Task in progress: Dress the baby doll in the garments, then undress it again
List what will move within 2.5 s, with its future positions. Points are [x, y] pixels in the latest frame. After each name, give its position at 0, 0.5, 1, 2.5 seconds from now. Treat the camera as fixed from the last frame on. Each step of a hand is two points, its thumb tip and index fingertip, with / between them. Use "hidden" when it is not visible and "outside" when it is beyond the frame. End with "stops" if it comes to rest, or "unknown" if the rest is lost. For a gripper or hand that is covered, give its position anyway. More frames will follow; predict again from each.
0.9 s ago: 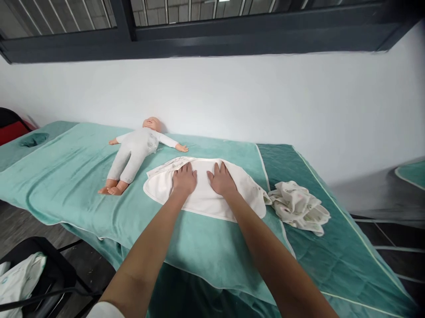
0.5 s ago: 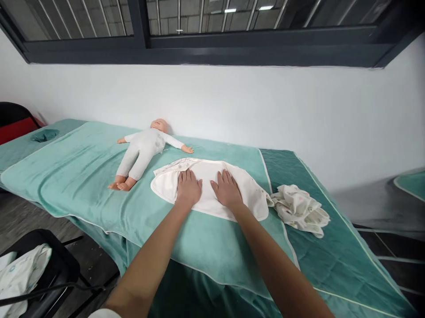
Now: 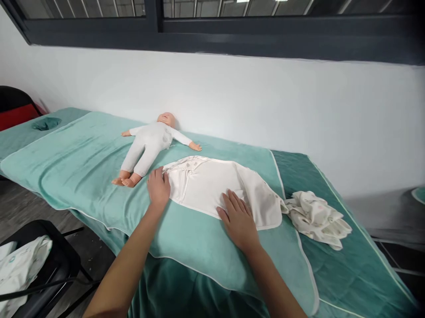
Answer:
left hand: [165, 173]/[164, 168] [163, 170]/[163, 160] [166, 167]/[166, 160] [182, 163]/[187, 157]
right hand: [221, 208]/[223, 195] [223, 213]/[224, 219] [223, 212]/[224, 218] [251, 204]/[247, 204]

